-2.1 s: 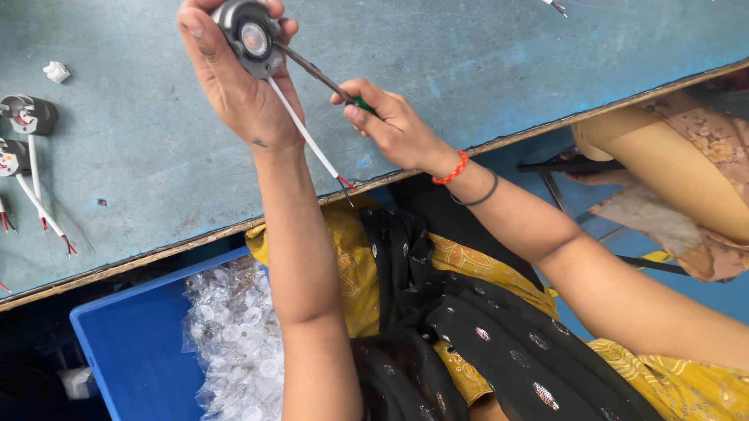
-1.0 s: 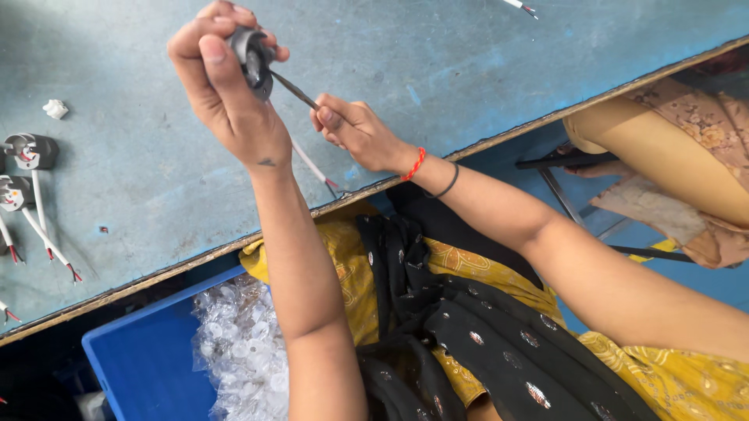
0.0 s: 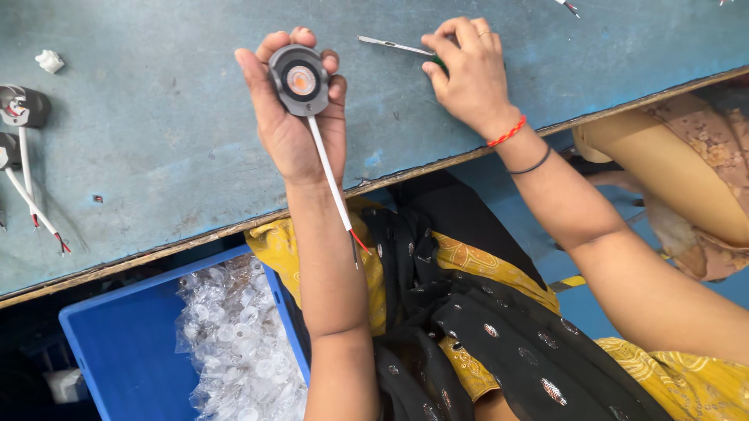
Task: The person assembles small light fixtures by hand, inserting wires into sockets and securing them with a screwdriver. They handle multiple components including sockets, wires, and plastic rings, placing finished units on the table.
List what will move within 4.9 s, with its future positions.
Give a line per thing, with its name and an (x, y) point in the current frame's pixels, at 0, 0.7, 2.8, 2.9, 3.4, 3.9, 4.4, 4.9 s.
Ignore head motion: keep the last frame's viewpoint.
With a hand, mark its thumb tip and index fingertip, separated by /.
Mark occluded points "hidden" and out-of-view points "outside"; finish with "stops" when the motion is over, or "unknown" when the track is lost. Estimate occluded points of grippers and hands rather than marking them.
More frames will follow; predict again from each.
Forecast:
green-handled screwdriver: (427, 54) (439, 68) stops
grey wired light fixture with lens: (300, 80) (285, 110) hidden outside outside stops
grey wired light fixture with lens: hidden hidden hidden hidden hidden outside outside (24, 99)
open grey wired LED housing: (6, 152) (6, 152) (6, 152) (6, 152) (6, 152) (59, 144) (161, 113) (164, 106)
open grey wired LED housing: (21, 108) (21, 108) (21, 108) (21, 108) (21, 108) (64, 100) (182, 71) (189, 60)
left hand: (238, 63)/(287, 50) (275, 67)/(313, 56) (269, 43)/(306, 3) (251, 42)/outside (95, 87)/(55, 95) (125, 114)/(66, 111) (235, 101)/(153, 80) (79, 108)/outside
right hand: (425, 64)/(423, 42) (342, 107)/(336, 77) unknown

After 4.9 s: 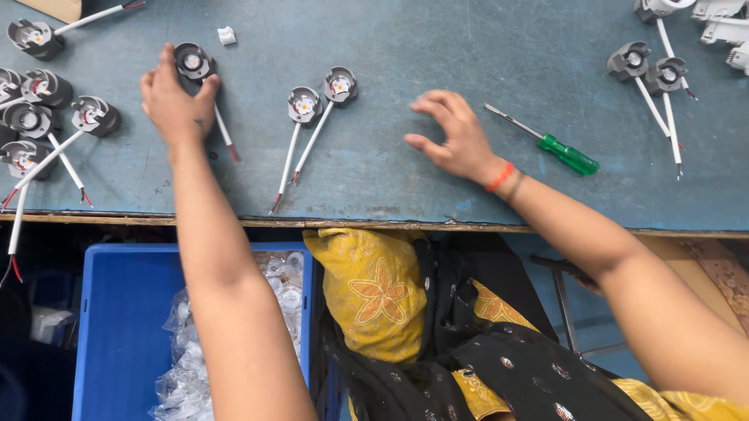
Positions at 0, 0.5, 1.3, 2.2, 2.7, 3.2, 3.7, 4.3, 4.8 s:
grey wired light fixture with lens: (193, 62) (184, 47) (137, 57) (137, 57) (137, 57) (137, 57) (158, 56) (278, 160) (448, 169)
grey wired light fixture with lens: hidden hidden hidden hidden (135, 115) (244, 122) (260, 113) (362, 131) hidden
left hand: (217, 85)/(165, 48) (206, 71)/(163, 44) (75, 76)/(50, 65) outside (171, 132)/(121, 112) (241, 152)/(228, 120) (192, 73)/(139, 34) (320, 169)/(261, 116) (419, 184)/(394, 128)
right hand: (407, 142)/(413, 112) (294, 130)/(291, 108) (298, 129)/(297, 116) (299, 124)/(300, 115) (296, 122)/(298, 112) (313, 105)/(304, 84) (276, 121)/(262, 69) (372, 161)/(350, 103) unknown

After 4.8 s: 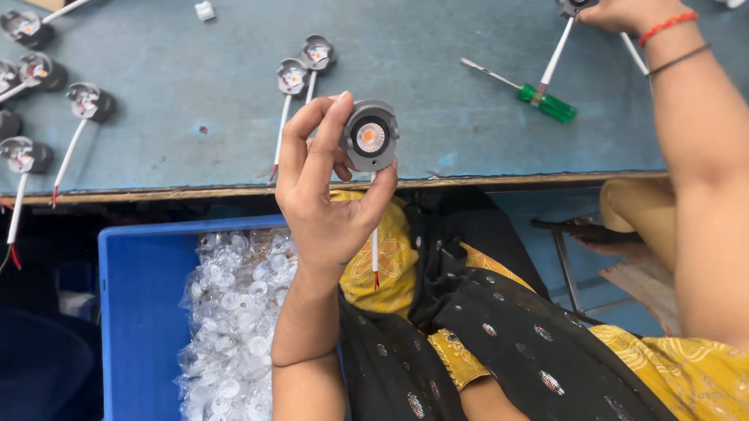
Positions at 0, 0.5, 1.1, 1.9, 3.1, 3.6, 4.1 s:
grey wired light fixture with lens: (370, 136) (466, 2) outside stops
open grey wired LED housing: (293, 77) (293, 77) (293, 77) (238, 100) (214, 136) (232, 136) (225, 121)
open grey wired LED housing: (26, 28) (26, 28) (26, 28) (26, 28) outside outside outside
left hand: (384, 158)/(345, 101) (467, 32)/outside (512, 17)/outside (64, 5)/outside outside outside outside

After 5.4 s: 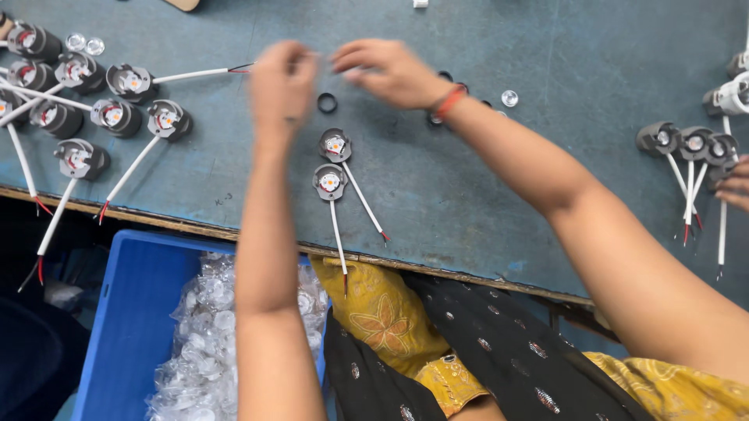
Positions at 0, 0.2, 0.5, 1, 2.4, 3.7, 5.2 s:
handful of black rings and clear lenses: hidden hidden hidden hidden outside (269, 72) (269, 72)
left hand: (311, 61)/(309, 57) (251, 64)/(242, 56) (166, 41)/(148, 20) (127, 10)/(81, 18) outside outside (288, 87)/(274, 78)
right hand: (352, 77)/(337, 68) (284, 106)/(277, 99) (361, 85)/(368, 85) (316, 85)/(317, 61) (306, 105)/(291, 52) (303, 100)/(299, 54) unknown

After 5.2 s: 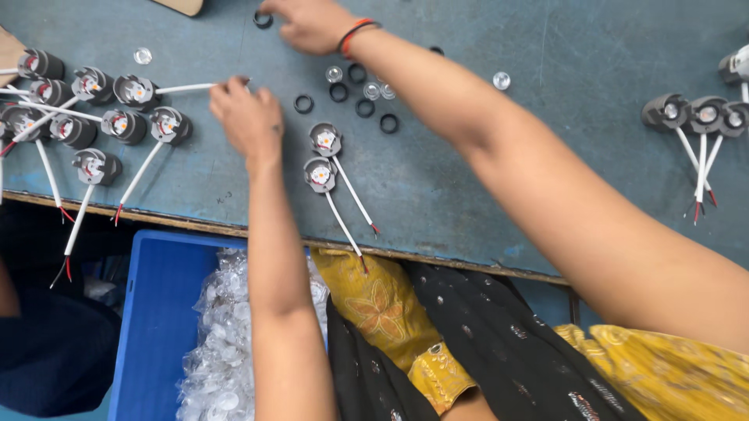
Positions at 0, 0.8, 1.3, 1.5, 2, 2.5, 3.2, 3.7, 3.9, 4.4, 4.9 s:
green-handled screwdriver: hidden hidden hidden (555, 151) (555, 151) (555, 151) (555, 151) (575, 133) (447, 137) (441, 148) (554, 138)
open grey wired LED housing: (320, 174) (320, 174) (320, 174) (320, 174) (321, 147) (421, 121) (431, 127) (437, 130) stops
bunch of black rings and clear lenses: hidden (430, 105) (461, 100) (469, 79) stops
handful of black rings and clear lenses: (355, 90) (409, 84) hidden hidden hidden hidden hidden hidden hidden hidden hidden
black plastic ring: hidden hidden hidden hidden hidden (456, 119) (456, 101) (442, 90) (436, 92) (431, 98) (442, 99)
clear plastic lens: hidden hidden hidden hidden hidden (453, 119) (456, 101) (440, 91) (437, 93) (430, 99) (442, 99)
left hand: (264, 86)/(248, 77) (396, 113)/(390, 85) (445, 117)/(424, 77) (320, 155)/(260, 148) (327, 145)/(298, 127) (428, 141)/(408, 115) (461, 116)/(457, 83) (444, 101)/(434, 85) (441, 99)/(430, 84) (435, 101)/(429, 89) (435, 98)/(437, 90)

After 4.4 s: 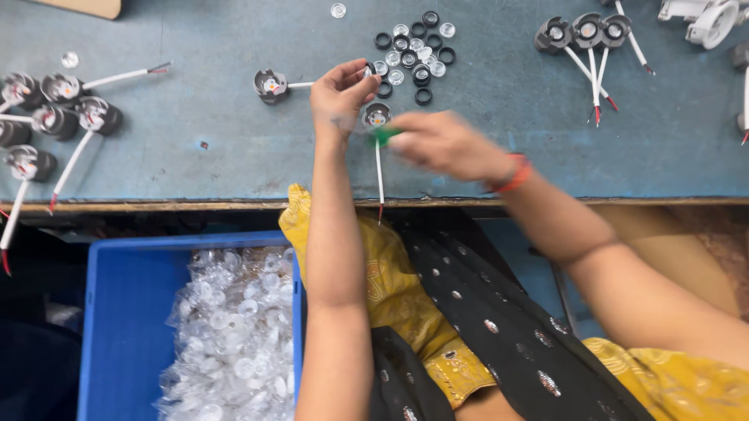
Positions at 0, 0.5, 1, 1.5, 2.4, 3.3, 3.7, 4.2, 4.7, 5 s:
green-handled screwdriver: (384, 134) (504, 109) (511, 105) stops
open grey wired LED housing: (377, 116) (377, 116) (377, 116) (377, 116) (385, 119) (402, 125) stops
black plastic ring: (369, 71) (381, 73) (405, 74) hidden hidden hidden hidden hidden hidden hidden
clear plastic lens: (367, 72) (381, 73) (400, 74) (383, 60) (434, 128) (424, 127) (424, 127) (403, 122) stops
left hand: (373, 76)/(365, 60) (373, 73)/(375, 62) (403, 70)/(407, 62) (388, 67)/(387, 58) (386, 152)/(376, 107) (398, 155)/(399, 112) stops
right hand: (402, 144)/(387, 141) (500, 119)/(513, 101) (415, 76)/(408, 59) (422, 80)/(421, 57) (439, 130)/(438, 120) (427, 141)/(423, 121) (426, 134)/(422, 121) (415, 137)/(407, 126) (428, 139)/(406, 129) (424, 136)/(400, 124)

